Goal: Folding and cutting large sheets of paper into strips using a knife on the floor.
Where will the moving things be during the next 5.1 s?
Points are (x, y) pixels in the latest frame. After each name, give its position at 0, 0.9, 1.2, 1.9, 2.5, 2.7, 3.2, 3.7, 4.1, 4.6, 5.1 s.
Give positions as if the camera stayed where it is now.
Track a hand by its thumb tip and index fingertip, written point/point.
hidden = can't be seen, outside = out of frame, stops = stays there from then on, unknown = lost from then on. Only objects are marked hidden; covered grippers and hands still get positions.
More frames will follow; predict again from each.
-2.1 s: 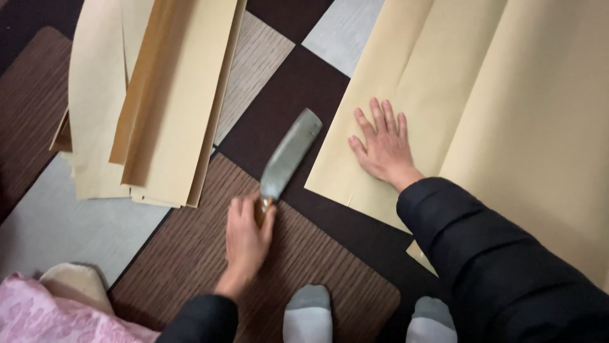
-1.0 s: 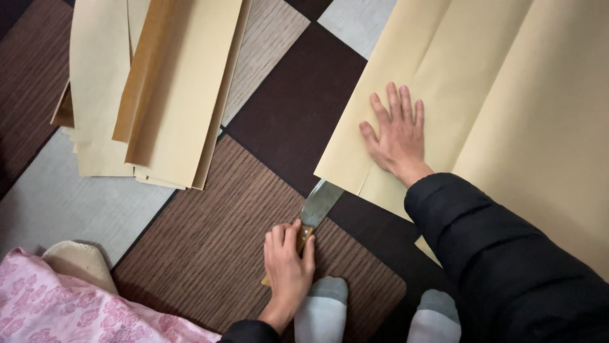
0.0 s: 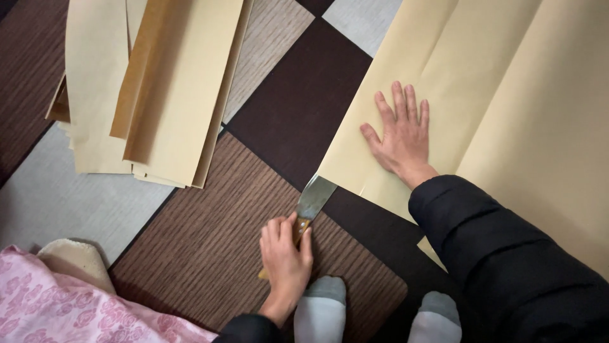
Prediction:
knife with wooden handle: (310, 207) (311, 200) (308, 206) (307, 198) (307, 185) (310, 173) (312, 166) (323, 135) (334, 105) stops
left hand: (307, 232)/(295, 215) (309, 225)/(297, 209) (306, 233)/(293, 216) (305, 222)/(293, 206) (304, 211)/(292, 195) (311, 200)/(298, 183) (310, 195)/(299, 179) (320, 165)/(309, 148) (329, 135)/(317, 117) (359, 157)/(360, 141) (361, 158)/(361, 137)
right hand: (365, 126)/(382, 94) (365, 127)/(381, 95) (364, 131)/(379, 97) (362, 135)/(384, 97) (361, 136)/(387, 99) (359, 137)/(384, 100) (358, 138)/(384, 100) (358, 139)/(383, 99) (357, 140)/(379, 101) (366, 122)/(378, 103) (405, 32)/outside

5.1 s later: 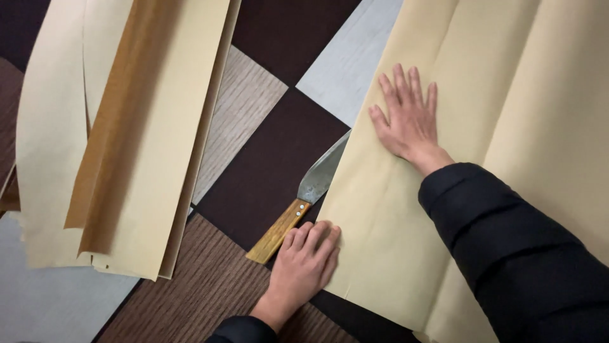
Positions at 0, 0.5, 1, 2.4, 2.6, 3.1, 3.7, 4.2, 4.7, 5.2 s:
knife with wooden handle: (311, 189) (309, 193) (312, 191) (337, 126) (344, 110) (364, 63) outside outside outside (337, 90)
left hand: (336, 248)/(335, 224) (300, 223)/(289, 203) (305, 222)/(292, 203) (333, 162)/(321, 142) (338, 147)/(326, 128) (352, 109)/(338, 91) (373, 51)/(359, 32) (384, 14)/outside (386, 8)/outside (322, 137)/(304, 111)
right hand: (375, 109)/(385, 74) (375, 108)/(385, 73) (374, 107)/(390, 72) (371, 107)/(395, 68) (372, 106)/(396, 67) (371, 106)/(396, 64) (369, 103)/(395, 57) (365, 102)/(393, 60) (364, 108)/(392, 63) (378, 118)/(389, 124)

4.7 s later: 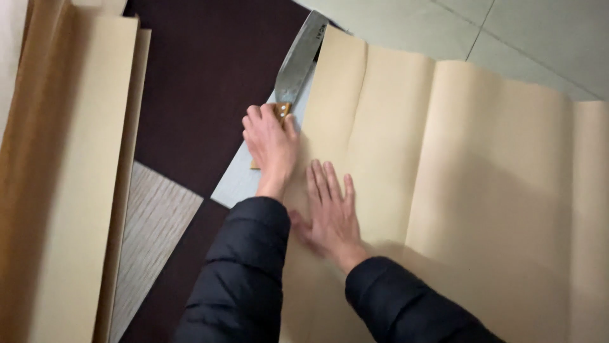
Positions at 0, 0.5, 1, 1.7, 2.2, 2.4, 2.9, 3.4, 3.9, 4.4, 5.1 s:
knife with wooden handle: (288, 89) (245, 223) (248, 251) stops
long tan paper strip: (324, 152) (324, 152) (324, 152) (301, 229) (297, 251) (270, 264) (132, 315) (117, 315) (115, 332) (111, 245) (94, 276)
left hand: (292, 120)/(275, 110) (256, 254)/(230, 235) outside outside outside outside outside outside outside outside outside
right hand: (292, 214)/(308, 167) (306, 224)/(318, 226) (333, 317)/(327, 284) outside/(337, 329) (319, 269)/(326, 258) (307, 264)/(306, 226) (96, 334)/(77, 281) outside/(133, 320) outside/(116, 311) (142, 335)/(167, 276) outside/(326, 298)

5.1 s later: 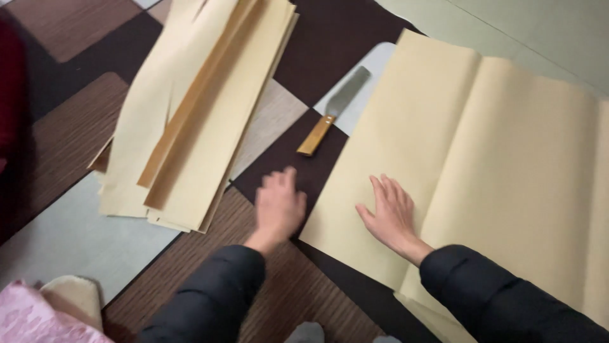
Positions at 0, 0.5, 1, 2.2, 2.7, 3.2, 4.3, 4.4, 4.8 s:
large tan paper sheet: (466, 181) (475, 188) (487, 188) (484, 203) (486, 210) (486, 213) (488, 215) (487, 214) (484, 208)
left hand: (298, 197)/(288, 171) (321, 214)/(318, 192) (344, 220)/(354, 190) (353, 227)/(367, 199) (350, 231)/(365, 203) stops
right hand: (358, 206)/(370, 179) (375, 244)/(380, 208) (381, 220)/(384, 201) (381, 207)/(388, 210) (389, 209)/(395, 214) (392, 210)/(397, 216) (392, 209)/(398, 216) (390, 211)/(397, 217) (386, 212)/(395, 219)

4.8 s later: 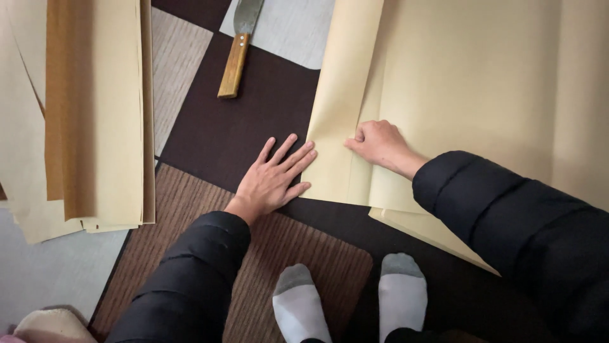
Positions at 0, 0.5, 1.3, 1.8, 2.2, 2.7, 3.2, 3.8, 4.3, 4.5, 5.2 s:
large tan paper sheet: (455, 110) (446, 120) (430, 118) (429, 118) (427, 118) (424, 120) (424, 106) (415, 89) (413, 90) (418, 87) (419, 71)
left hand: (308, 185)/(315, 151) (299, 211)/(306, 176) (296, 214)/(303, 179) (294, 214)/(302, 180) (287, 182)/(304, 157) (268, 250)/(293, 233) (292, 195)/(299, 165) (286, 199)/(294, 167) (285, 197)/(293, 166) (286, 199)/(292, 167) (301, 136)/(303, 115)
right hand: (348, 145)/(360, 150) (336, 168)/(342, 166) (314, 137)/(304, 118) (314, 154)/(297, 139) (315, 150)/(298, 133) (314, 149)/(297, 132) (310, 153)/(293, 137) (311, 92)/(299, 74) (308, 142)/(293, 120) (311, 110)/(297, 87) (314, 49)/(306, 24)

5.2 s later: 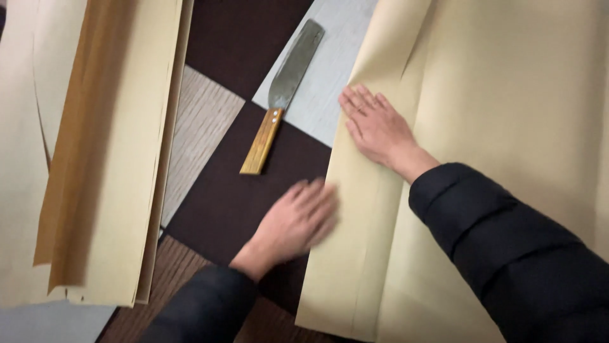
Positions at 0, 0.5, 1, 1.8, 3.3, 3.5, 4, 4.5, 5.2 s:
large tan paper sheet: (466, 171) (464, 172) (467, 169) (468, 167) (466, 154) (466, 152) (461, 169) stops
left hand: (333, 219)/(336, 196) (340, 190)/(346, 152) (340, 190)/(346, 151) (336, 193)/(344, 156) (339, 185)/(347, 147) (339, 184)/(346, 145) (340, 184)/(346, 145) (321, 278)/(326, 246) (302, 281)/(310, 250)
right hand: (349, 123)/(342, 96) (354, 111)/(346, 90) (356, 66)/(359, 41) (347, 54)/(368, 15) (338, 38)/outside (340, 39)/(356, 3) (344, 165)/(344, 134) (348, 173)/(351, 142) (346, 200)/(345, 169)

